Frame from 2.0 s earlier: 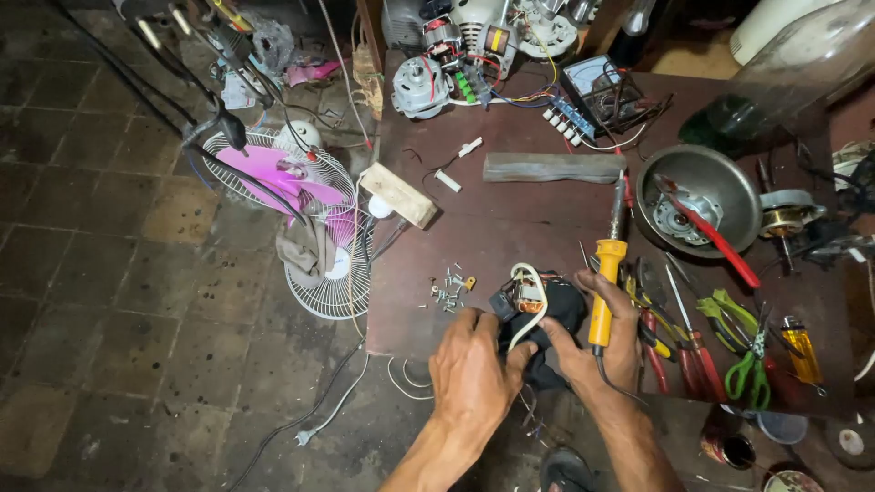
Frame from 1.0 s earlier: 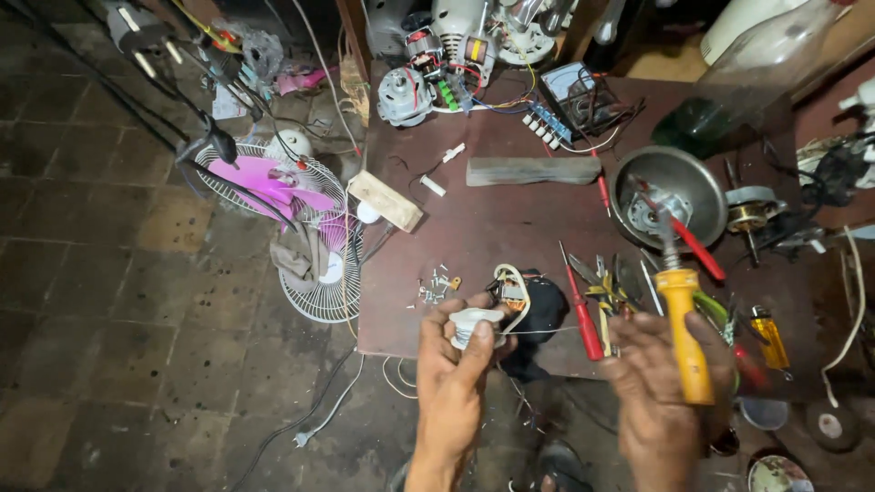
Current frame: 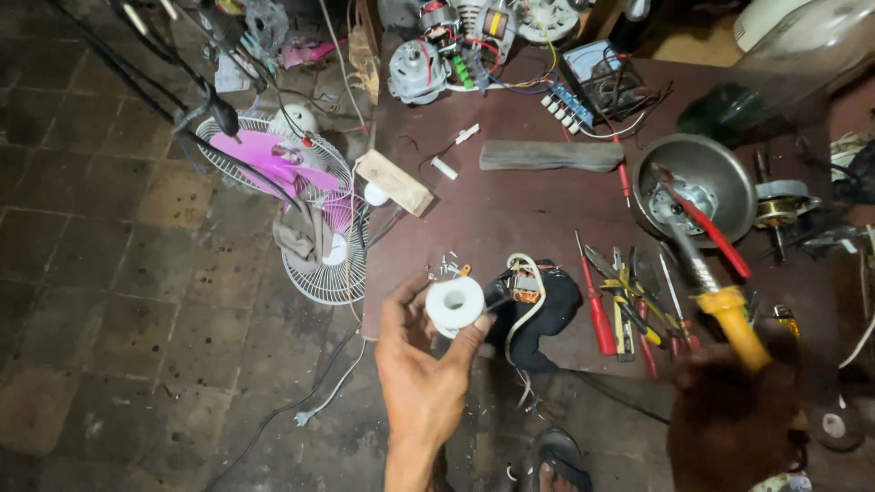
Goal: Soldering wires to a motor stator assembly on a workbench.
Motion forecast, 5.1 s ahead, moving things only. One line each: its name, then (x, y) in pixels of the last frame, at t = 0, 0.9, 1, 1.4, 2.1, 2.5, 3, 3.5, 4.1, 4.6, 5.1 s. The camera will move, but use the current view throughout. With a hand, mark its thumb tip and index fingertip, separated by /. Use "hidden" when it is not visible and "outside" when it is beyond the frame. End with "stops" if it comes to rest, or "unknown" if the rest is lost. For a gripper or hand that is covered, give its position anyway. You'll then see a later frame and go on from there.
yellow-handled soldering iron: (726, 312) (700, 346) (703, 347) (684, 345) (660, 340) stops
white spool of solder wire: (454, 303) (470, 290) (465, 290) (475, 285) (497, 277) (501, 277) stops
left hand: (489, 320)/(430, 277) (486, 307)/(449, 262) (482, 307)/(444, 264) (495, 302)/(451, 258) (501, 297)/(473, 251) (505, 297)/(475, 252) stops
right hand: (783, 372)/(769, 332) (741, 361)/(732, 351) (743, 363)/(728, 344) (715, 350)/(731, 350) (683, 352)/(686, 348) (694, 342)/(687, 342) (698, 337)/(685, 346) (699, 340)/(692, 347) (700, 338)/(685, 349) (700, 335)/(675, 345) (705, 334)/(681, 348)

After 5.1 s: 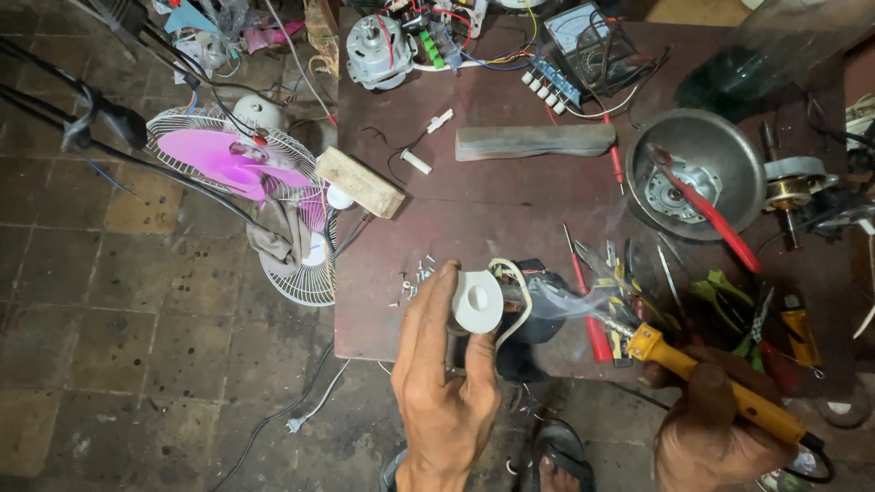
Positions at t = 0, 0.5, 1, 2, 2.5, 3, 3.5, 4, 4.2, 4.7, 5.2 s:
white spool of solder wire: (476, 301) (454, 300) (442, 299) (441, 299) (450, 301) (466, 302) (479, 304) stops
left hand: (478, 323)/(449, 274) (460, 321)/(426, 274) (449, 317)/(412, 273) (448, 317)/(411, 273) (457, 320)/(420, 274) (470, 322)/(439, 272) (479, 325)/(454, 274) stops
right hand: (711, 354)/(684, 366) (700, 358)/(680, 365) (713, 363)/(727, 353) (703, 355)/(677, 360) (706, 358)/(688, 369) (704, 367)/(701, 368) (711, 355)/(689, 367) (707, 356)/(688, 369) (708, 354)/(688, 367) (704, 364)/(689, 373) (712, 358)/(695, 371)

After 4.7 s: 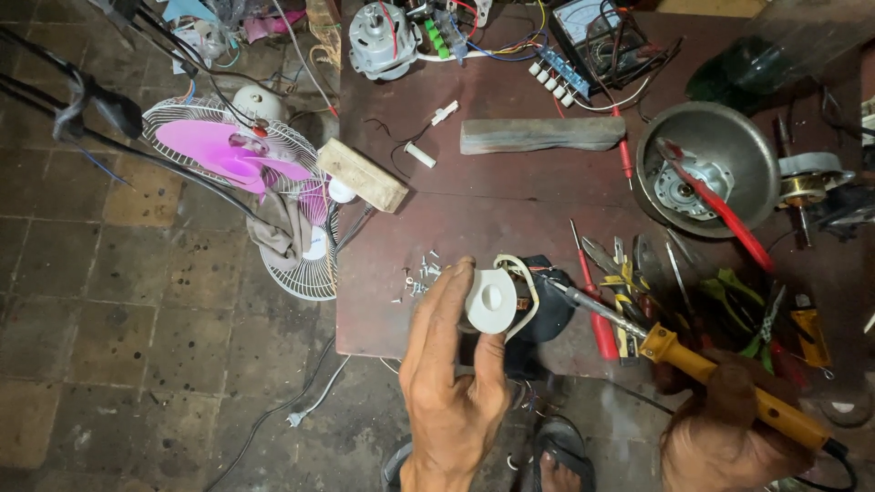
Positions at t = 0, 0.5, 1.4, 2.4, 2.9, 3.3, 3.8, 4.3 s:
white spool of solder wire: (489, 301) (487, 299) (478, 299) (491, 302) (494, 301) (493, 300) (480, 297) (472, 296)
left hand: (486, 325)/(464, 271) (486, 325)/(461, 269) (479, 323)/(452, 271) (490, 326)/(467, 272) (492, 324)/(470, 270) (490, 324)/(468, 271) (480, 320)/(453, 268) (475, 317)/(443, 269)
right hand: (716, 364)/(700, 373) (724, 358)/(706, 371) (739, 360)/(787, 389) (729, 354)/(778, 346) (730, 360)/(785, 342) (728, 363)/(737, 359) (732, 356)/(757, 345) (743, 355)/(752, 371)

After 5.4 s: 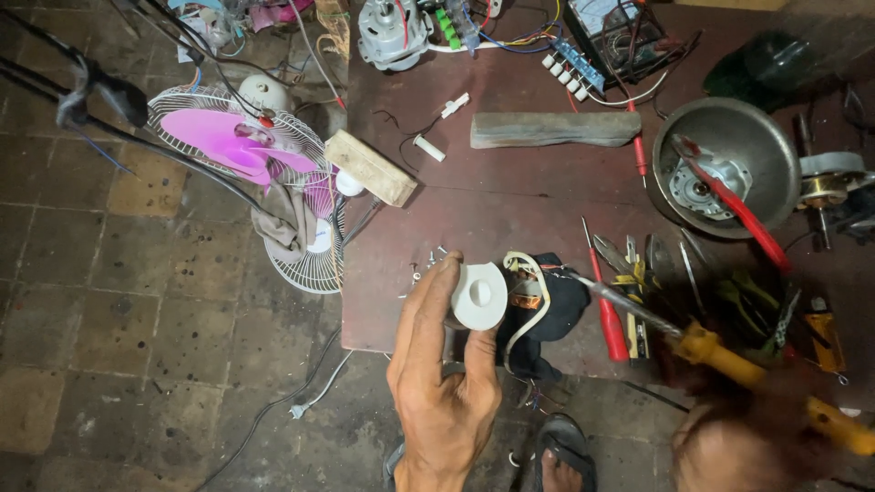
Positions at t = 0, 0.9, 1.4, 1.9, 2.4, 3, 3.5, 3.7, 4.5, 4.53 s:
yellow-handled soldering iron: (715, 357) (780, 276) (780, 282) (775, 290) (737, 287) (705, 265) (705, 262) stops
white spool of solder wire: (479, 295) (419, 295) (415, 297) (403, 299) (402, 303) stops
left hand: (480, 318)/(449, 268) (429, 313)/(385, 268) (427, 316)/(381, 273) (419, 313)/(370, 273) (416, 318)/(366, 277) stops
right hand: (798, 358)/(763, 379) (815, 293)/(843, 281) (820, 298)/(836, 296) (765, 320)/(809, 321) (771, 282)/(822, 263) (730, 257)/(755, 243) (720, 255)/(701, 255) (716, 256)/(683, 261) (723, 255)/(773, 239) (722, 254)/(761, 242)

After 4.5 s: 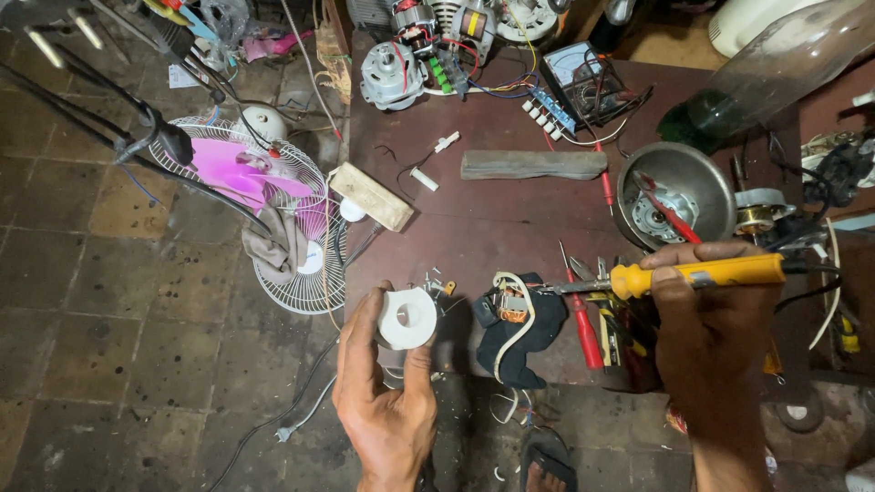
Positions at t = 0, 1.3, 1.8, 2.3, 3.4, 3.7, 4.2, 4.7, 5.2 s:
yellow-handled soldering iron: (655, 279) (654, 278) (654, 277) (653, 278) (702, 289) (714, 325) (690, 345) (670, 342) (695, 334)
white spool of solder wire: (406, 318) (405, 317) (405, 318) (405, 318) (433, 319) (469, 321) (474, 317) (479, 310) (472, 309)
left hand: (419, 333)/(375, 294) (416, 335)/(374, 295) (416, 332)/(372, 296) (417, 332)/(373, 296) (448, 337)/(400, 295) (477, 338)/(444, 294) (484, 332)/(448, 289) (487, 327)/(454, 284) (483, 326)/(446, 282)
right hand: (671, 274)/(699, 264) (670, 272)/(702, 260) (668, 272)/(699, 260) (666, 270)/(701, 260) (726, 275)/(787, 282) (752, 335)/(764, 338) (712, 333)/(735, 328) (688, 333)/(700, 334) (731, 342)/(735, 325)

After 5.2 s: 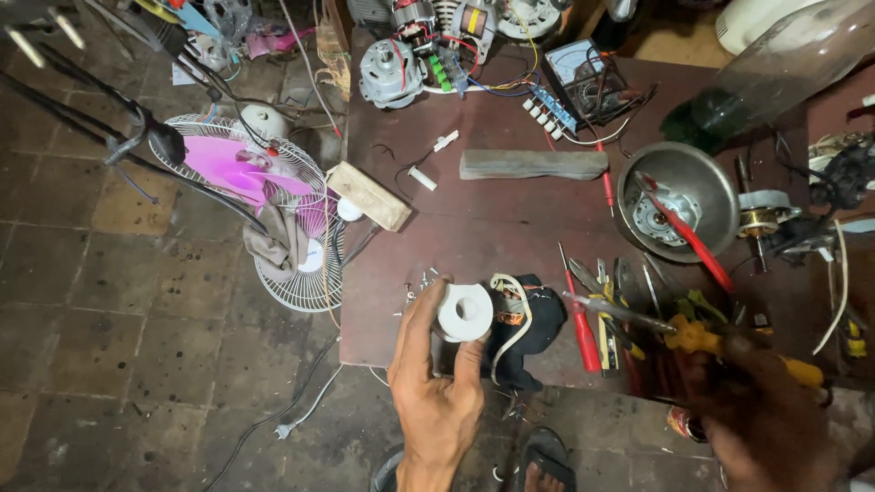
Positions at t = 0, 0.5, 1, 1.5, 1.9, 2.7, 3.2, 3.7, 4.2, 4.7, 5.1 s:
yellow-handled soldering iron: (694, 338) (703, 332) (675, 333) (667, 332) (666, 332) (664, 330) (665, 329) (667, 329) stops
white spool of solder wire: (465, 312) (461, 312) (472, 312) (480, 312) (482, 312) (483, 311) (483, 312) (475, 311) stops
left hand: (476, 329)/(438, 283) (473, 329)/(437, 283) (479, 330)/(447, 285) (485, 330)/(455, 286) (487, 331)/(458, 284) (489, 330)/(461, 285) (487, 330)/(460, 285) (480, 329)/(451, 283) stops
right hand: (730, 347)/(735, 330) (735, 337)/(733, 332) (691, 327)/(715, 322) (683, 333)/(723, 317) (680, 330)/(709, 331) (678, 328)/(722, 316) (678, 326)/(708, 334) (680, 323)/(714, 317) (678, 321)/(716, 324) (685, 319)/(687, 333) (686, 311)/(687, 340)

